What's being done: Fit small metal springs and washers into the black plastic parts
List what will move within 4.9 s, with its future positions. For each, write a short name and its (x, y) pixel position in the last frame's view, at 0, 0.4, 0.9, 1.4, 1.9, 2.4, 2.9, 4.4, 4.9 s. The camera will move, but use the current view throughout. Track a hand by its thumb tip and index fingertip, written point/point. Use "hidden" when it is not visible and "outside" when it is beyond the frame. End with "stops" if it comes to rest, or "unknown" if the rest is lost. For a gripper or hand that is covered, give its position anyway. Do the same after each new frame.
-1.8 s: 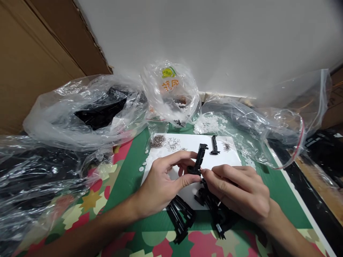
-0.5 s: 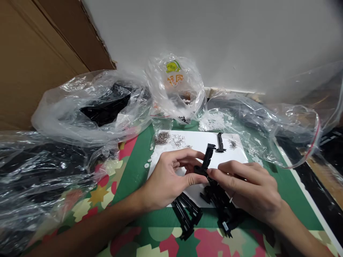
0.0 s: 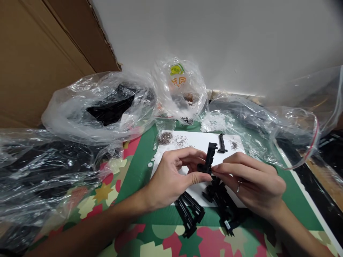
left hand: (217, 183)/(208, 163) (218, 180)/(208, 165) (219, 183)/(209, 165) (217, 188)/(208, 168) (216, 189)/(208, 167) (216, 192)/(208, 166) (217, 189)/(208, 167) (216, 193)/(202, 177) (213, 181)/(203, 170)
right hand: (221, 171)/(216, 175) (218, 174)/(213, 176) (218, 174)/(215, 178) (215, 175)/(217, 182) (216, 176)/(218, 181) (219, 177)/(213, 177) (215, 179)/(212, 181) (210, 178)/(214, 178) (208, 175)/(211, 173)

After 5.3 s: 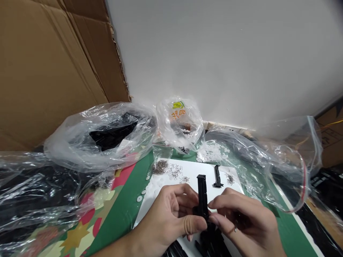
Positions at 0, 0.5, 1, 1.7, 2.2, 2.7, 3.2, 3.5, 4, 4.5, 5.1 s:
black plastic part: (203, 197) (203, 200) (204, 200) (207, 198) (210, 200) (205, 201) (208, 201) (207, 198) (205, 190) (222, 194) (212, 192)
thin metal pin tool: (234, 230) (230, 231) (225, 231) (231, 234) (235, 237) (234, 227) hidden hidden hidden hidden hidden
left hand: (209, 229)/(197, 210) (216, 237)/(202, 216) (214, 232)/(198, 214) (216, 238)/(202, 215) (220, 242)/(210, 217) (219, 239)/(208, 214) (221, 245)/(202, 214) (221, 240)/(201, 211) (218, 224)/(197, 201) (214, 202)/(211, 199) (206, 202)/(203, 195)
right hand: (213, 217)/(210, 216) (208, 220)/(207, 221) (208, 215)/(209, 224) (215, 219)/(215, 228) (216, 217)/(217, 229) (214, 216)/(215, 215) (212, 216)/(215, 221) (212, 213)/(214, 217) (212, 209)/(208, 192) (225, 191)/(224, 189) (221, 186)/(217, 185)

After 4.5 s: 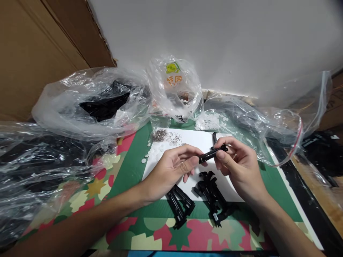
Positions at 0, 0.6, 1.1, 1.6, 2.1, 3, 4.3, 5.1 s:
black plastic part: (213, 153) (204, 153) (202, 160) (198, 163) stops
left hand: (204, 159)/(203, 157) (198, 161)/(196, 156) (191, 163)/(195, 165) (192, 165)/(193, 168) (195, 166)/(196, 168) (196, 166)/(195, 170) (196, 164)/(196, 170) (195, 164)/(197, 167)
right hand: (216, 150)/(215, 150) (213, 146)/(209, 147) (214, 145)/(204, 155) (199, 146)/(200, 161) (200, 146)/(201, 162) (204, 145)/(202, 161) (207, 147)/(205, 163) (206, 150)/(205, 166)

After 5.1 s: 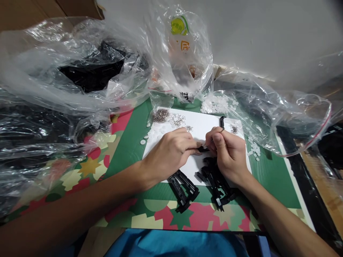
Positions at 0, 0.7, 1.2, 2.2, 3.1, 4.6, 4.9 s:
black plastic part: (203, 148) (203, 149) (203, 150) (203, 148) (211, 141) (206, 155) (204, 156)
left hand: (198, 149)/(199, 152) (197, 147)/(200, 152) (198, 148)/(202, 152) (194, 143)/(200, 150) (198, 142)/(202, 142) (196, 159)/(200, 157) (196, 160)/(200, 158)
right hand: (214, 133)/(211, 151) (212, 134)/(210, 151) (211, 135)/(209, 152) (211, 133)/(208, 151) (244, 116)/(229, 135) (192, 126)/(190, 130) (193, 124)/(191, 129)

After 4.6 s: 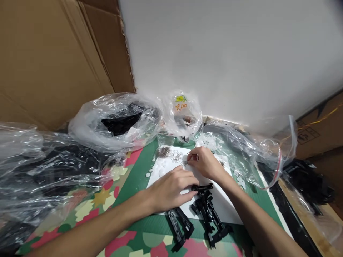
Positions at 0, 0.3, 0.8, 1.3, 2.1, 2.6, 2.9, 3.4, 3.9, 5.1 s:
black plastic part: (202, 188) (201, 188) (201, 187) (201, 187) (203, 175) (202, 177) (201, 177) (202, 180) (201, 177) (201, 174)
thin metal pin tool: hidden hidden hidden hidden hidden hidden hidden (216, 189) (217, 186) (230, 178)
left hand: (194, 191)/(198, 189) (194, 192)/(197, 190) (194, 191)/(198, 189) (194, 193)/(197, 190) (194, 168)/(201, 166) (186, 167)/(202, 167) (187, 167)/(202, 167) (190, 169)/(204, 172) (186, 167)/(200, 171) (192, 176)/(197, 178)
right hand: (191, 161)/(189, 165) (192, 159)/(190, 164) (188, 160)/(185, 163) (188, 163)/(185, 164) (218, 170)/(218, 171) (212, 183)/(215, 186) (212, 186)/(213, 192) (214, 187)/(213, 195) (213, 184)/(211, 190) (214, 169)/(210, 158)

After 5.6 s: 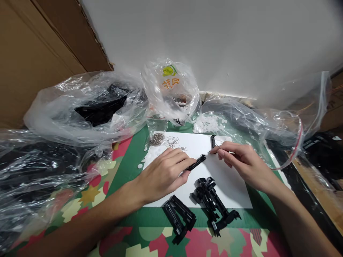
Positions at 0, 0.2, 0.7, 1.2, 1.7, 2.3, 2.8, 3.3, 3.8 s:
black plastic part: (196, 163) (195, 166) (198, 168) (197, 168) (195, 167) (194, 165) (243, 139) outside hidden
thin metal pin tool: (220, 152) (217, 157) (218, 151) (216, 154) (213, 158) hidden hidden hidden hidden
left hand: (188, 168)/(197, 164) (188, 170)/(197, 166) (187, 171)/(196, 170) (190, 172)/(194, 169) (189, 173)/(194, 171) (187, 171)/(192, 165) (185, 160)/(191, 153) (182, 163)/(189, 159) (185, 173)/(197, 173)
right hand: (218, 151)/(211, 158) (215, 154)/(210, 163) (213, 153)/(210, 164) (210, 157)/(208, 167) (209, 160)/(207, 168) (230, 143)/(224, 153) (269, 139)/(260, 140) outside/(334, 128) outside

